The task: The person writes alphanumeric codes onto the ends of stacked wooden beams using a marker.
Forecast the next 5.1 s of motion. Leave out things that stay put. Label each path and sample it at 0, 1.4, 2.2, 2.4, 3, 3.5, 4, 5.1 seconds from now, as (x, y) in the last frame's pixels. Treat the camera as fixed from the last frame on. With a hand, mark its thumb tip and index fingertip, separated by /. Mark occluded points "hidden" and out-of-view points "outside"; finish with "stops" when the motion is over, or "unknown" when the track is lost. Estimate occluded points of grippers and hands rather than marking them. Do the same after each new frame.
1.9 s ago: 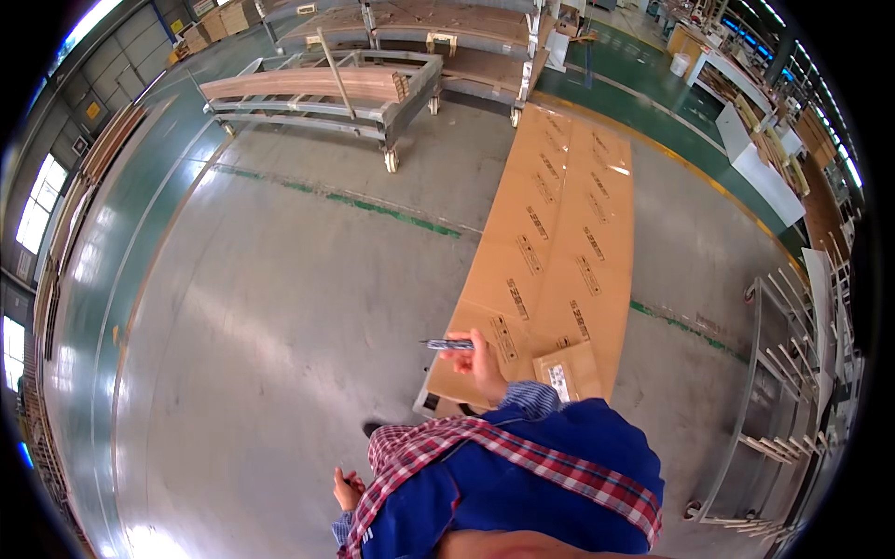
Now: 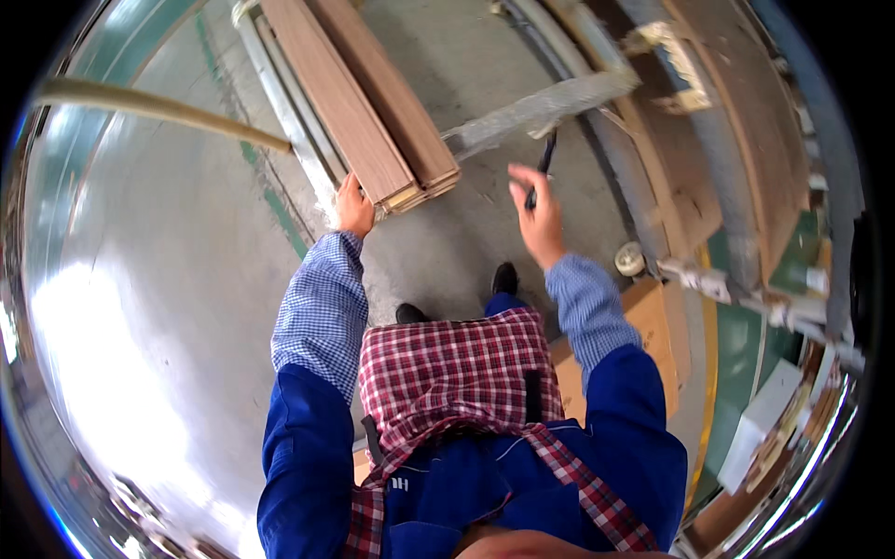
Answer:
black marker pen: (541, 170) (502, 134) (615, 317) (644, 356) hidden hidden hidden (624, 333)
small black marker cap: hidden (346, 235) hidden hidden hidden hidden (460, 383) hidden
left hand: (369, 183)/(362, 173) (355, 220)/(352, 209) (496, 414)/(505, 399) (499, 422)/(507, 409) (501, 435)/(509, 424) (507, 428)/(513, 419) (471, 383)/(471, 372) (466, 364)/(471, 351)
right hand: (516, 191)/(521, 178) (487, 133)/(492, 124) (600, 324)/(603, 313) (624, 358)/(636, 349) (554, 369)/(551, 360) (514, 375)/(516, 372) (511, 368)/(518, 368) (618, 338)/(624, 332)

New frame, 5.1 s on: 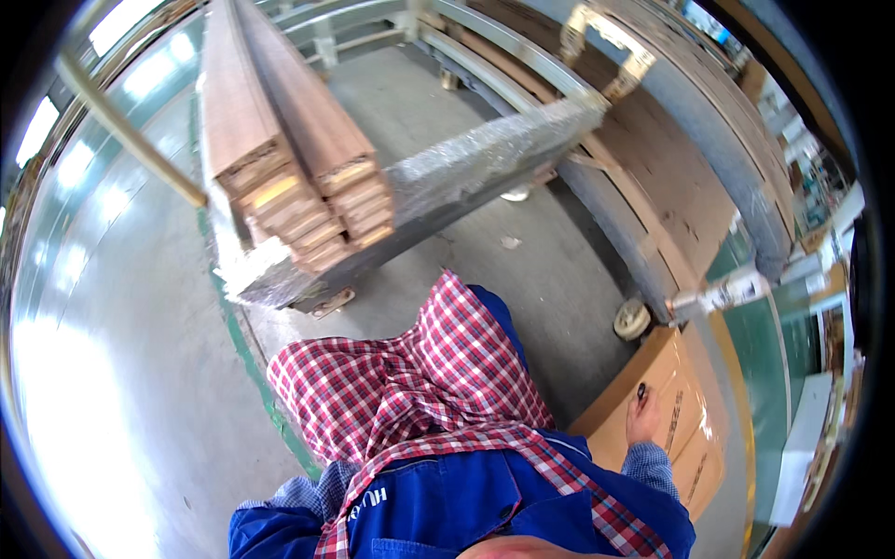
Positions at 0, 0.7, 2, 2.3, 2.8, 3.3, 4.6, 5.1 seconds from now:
black marker pen: (642, 393) (497, 201) (398, 191) (385, 187) (377, 191) (387, 189) (390, 191) (403, 192)
left hand: (427, 450)/(434, 434) (436, 449)/(442, 429) (387, 336)/(391, 318) (383, 337)/(389, 319) (389, 336)/(394, 322) (388, 340)/(395, 321) (392, 328)/(392, 320) (392, 328)/(392, 320)
right hand: (636, 401)/(642, 392) (526, 187)/(505, 178) (328, 175)/(335, 159) (317, 182)/(321, 167) (315, 176)/(319, 162) (326, 169)/(330, 156) (328, 165)/(338, 156) (337, 158)/(349, 151)

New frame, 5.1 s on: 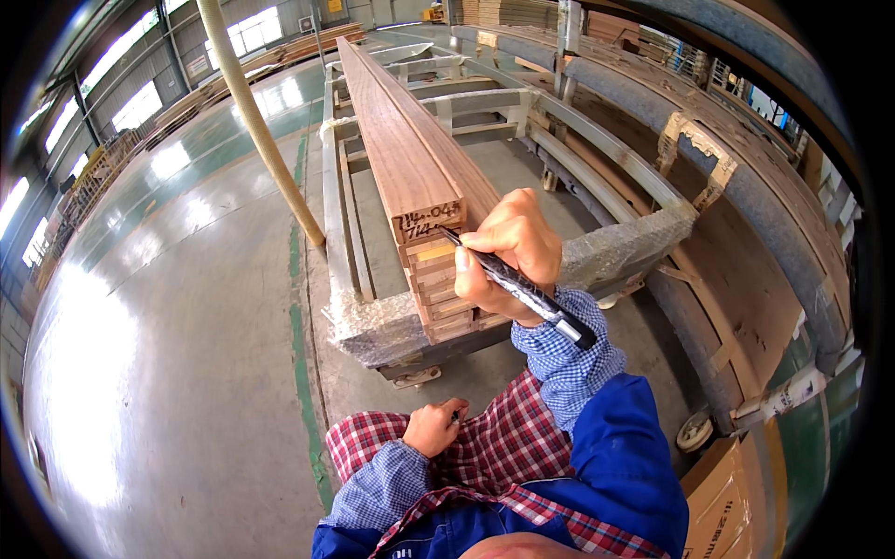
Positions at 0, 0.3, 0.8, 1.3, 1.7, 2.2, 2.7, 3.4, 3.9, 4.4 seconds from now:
black marker pen: (522, 286) (528, 286) (532, 283) (542, 284) (501, 294) (500, 294) (508, 294) (518, 293) (524, 292) (527, 295)
right hand: (464, 244)/(479, 239) (471, 239)/(486, 235) (474, 239)/(491, 235) (482, 241)/(500, 237) (439, 275)/(447, 260) (442, 269)/(451, 260) (449, 264)/(459, 256) (458, 258)/(469, 252) (467, 251)/(481, 249) (470, 249)/(485, 248)

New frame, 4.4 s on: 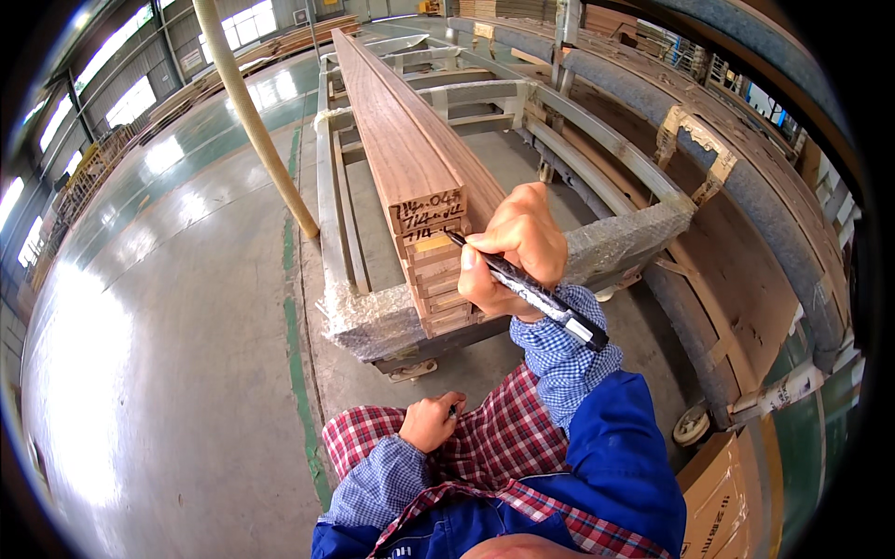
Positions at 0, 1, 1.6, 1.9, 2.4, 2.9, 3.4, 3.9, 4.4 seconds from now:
black marker pen: (529, 289) (515, 304) (491, 319) (494, 315) (541, 284) (495, 321) (492, 314) (496, 312) (501, 309)
right hand: (470, 241)/(485, 240) (470, 246)/(485, 249) (457, 256)/(469, 255) (460, 255)/(473, 255) (467, 235)/(485, 238) (447, 293)/(467, 278) (441, 282)/(457, 273) (444, 281)/(460, 271) (454, 277)/(472, 268)

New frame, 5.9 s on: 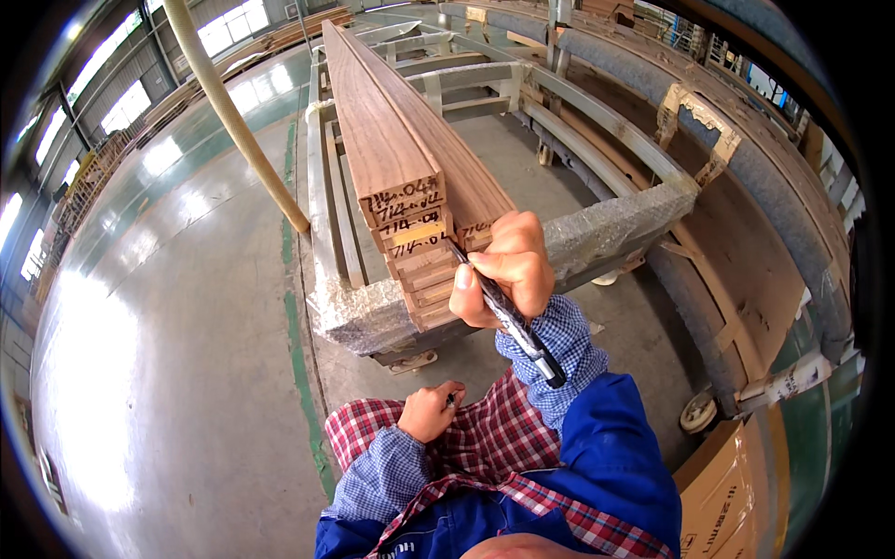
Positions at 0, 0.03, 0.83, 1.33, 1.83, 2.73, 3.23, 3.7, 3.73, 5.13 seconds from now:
black marker pen: (506, 312) (506, 312) (475, 318) (480, 315) (479, 315) (496, 316) (501, 317) (516, 324) (510, 325) (496, 324)
right hand: (459, 265)/(480, 259) (460, 264)/(481, 259) (421, 294)/(433, 280) (428, 289)/(441, 277) (431, 284)/(444, 274) (448, 277)/(464, 270) (456, 275)/(475, 269) (459, 290)/(475, 280) (456, 293)/(471, 283) (446, 287)/(457, 279)

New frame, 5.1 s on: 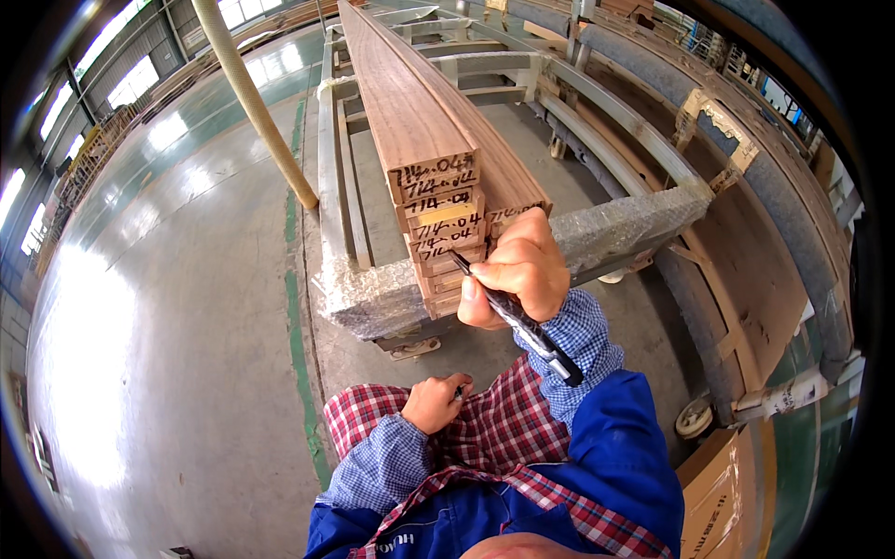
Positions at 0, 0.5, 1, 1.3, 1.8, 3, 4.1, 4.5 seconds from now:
black marker pen: (516, 317) (515, 311) (524, 314) (524, 311) (536, 322) (503, 321) (513, 322) (515, 324)
right hand: (465, 274)/(479, 267) (472, 277)/(483, 270) (478, 271)/(495, 264) (483, 269)/(503, 264) (483, 286)/(502, 276) (454, 289)/(466, 282) (470, 283)/(483, 280) (473, 279)/(487, 278)

